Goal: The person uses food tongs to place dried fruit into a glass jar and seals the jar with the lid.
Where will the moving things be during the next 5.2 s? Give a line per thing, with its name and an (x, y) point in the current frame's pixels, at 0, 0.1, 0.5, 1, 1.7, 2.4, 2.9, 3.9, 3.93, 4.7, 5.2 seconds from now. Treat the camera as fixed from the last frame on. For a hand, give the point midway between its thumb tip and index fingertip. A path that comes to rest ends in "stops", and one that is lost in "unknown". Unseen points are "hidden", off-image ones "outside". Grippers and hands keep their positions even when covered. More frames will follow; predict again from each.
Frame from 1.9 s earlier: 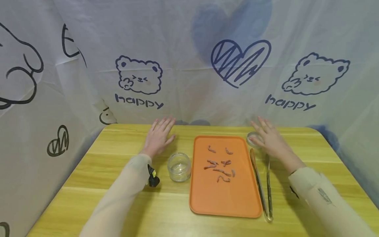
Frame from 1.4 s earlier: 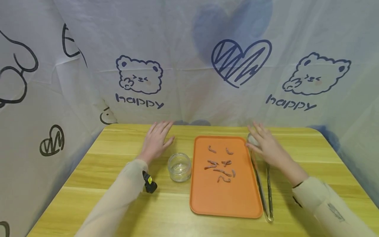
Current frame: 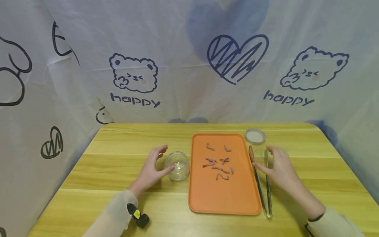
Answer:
metal food tongs: (263, 182) (263, 182) (263, 181) (264, 182) (274, 182) (283, 169) (274, 154) (264, 148) (264, 148) (264, 148) (263, 145)
left hand: (171, 154) (172, 156) (173, 160) (176, 162) stops
right hand: (255, 153) (256, 155) (256, 163) (255, 168) (262, 168) (268, 158) (257, 149) (248, 147) (248, 147) (250, 146) (247, 143)

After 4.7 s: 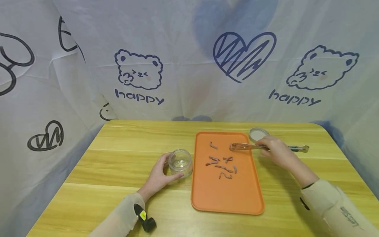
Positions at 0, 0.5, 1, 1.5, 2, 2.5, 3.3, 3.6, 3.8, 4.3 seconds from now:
metal food tongs: (269, 147) (268, 144) (243, 142) (220, 149) (219, 151) (227, 148) (265, 149) (273, 152) (274, 154) (274, 158)
short curved dried fruit strip: (231, 147) (227, 144) (202, 143) (181, 155) (181, 159) hidden hidden hidden hidden hidden
right hand: (254, 146) (252, 142) (229, 141) (208, 150) (206, 152) (214, 147) (248, 146) (255, 148) (256, 150) (256, 154)

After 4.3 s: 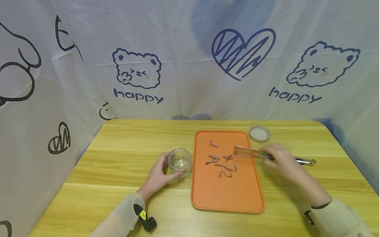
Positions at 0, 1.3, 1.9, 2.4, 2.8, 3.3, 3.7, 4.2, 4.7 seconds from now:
metal food tongs: (274, 157) (268, 160) (267, 159) (268, 159) (269, 157) (270, 147) (264, 143) (251, 139) (231, 141)
crossed bunch of dried fruit strips: (228, 157) (228, 157) (227, 157) (228, 156) (229, 153) (228, 142) (222, 138) (208, 136) (190, 142)
right hand: (256, 153) (251, 156) (251, 157) (252, 156) (253, 154) (253, 145) (248, 140) (235, 137) (218, 141)

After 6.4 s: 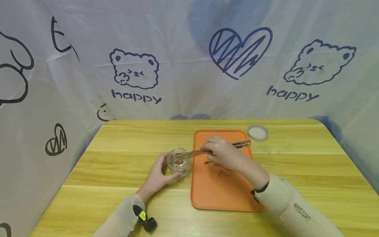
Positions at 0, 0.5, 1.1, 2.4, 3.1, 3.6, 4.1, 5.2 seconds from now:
metal food tongs: (213, 149) (214, 149) (225, 148) (258, 155) (254, 157) (254, 157) (256, 154) (247, 143)
thin dried fruit strip: (213, 156) (213, 156) (213, 156) (213, 156) (213, 156) (213, 156) (213, 152) (202, 141)
right hand: (201, 151) (202, 150) (211, 147) (242, 152) (239, 155) (239, 155) (240, 152) (232, 141)

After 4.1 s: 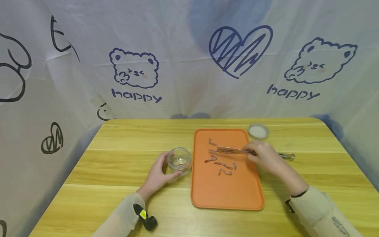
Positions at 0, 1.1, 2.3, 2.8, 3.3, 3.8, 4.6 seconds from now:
metal food tongs: (256, 153) (247, 142) (220, 148) (218, 148) (231, 142) (244, 144) (247, 149)
thin dried fruit strip: (213, 151) (202, 140) (177, 151) (176, 154) hidden hidden hidden
right hand: (240, 151) (232, 140) (206, 150) (206, 150) (217, 141) (228, 142) (232, 145)

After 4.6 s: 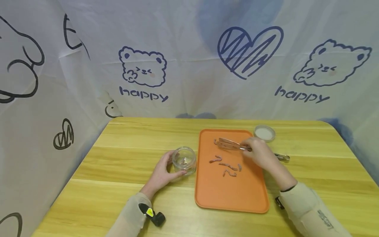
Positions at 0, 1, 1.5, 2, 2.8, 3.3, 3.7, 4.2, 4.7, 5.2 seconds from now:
metal food tongs: (253, 151) (254, 148) (254, 145) (251, 141) (236, 142) (226, 148) (225, 152) (224, 153) (224, 153) (231, 149)
hooked dried fruit strip: (216, 144) (214, 143) (212, 138) (208, 134) (192, 138) (182, 148) (181, 154) (180, 155) hidden hidden
right hand: (238, 146) (239, 144) (239, 141) (235, 138) (222, 139) (213, 147) (210, 152) (210, 152) (210, 152) (217, 148)

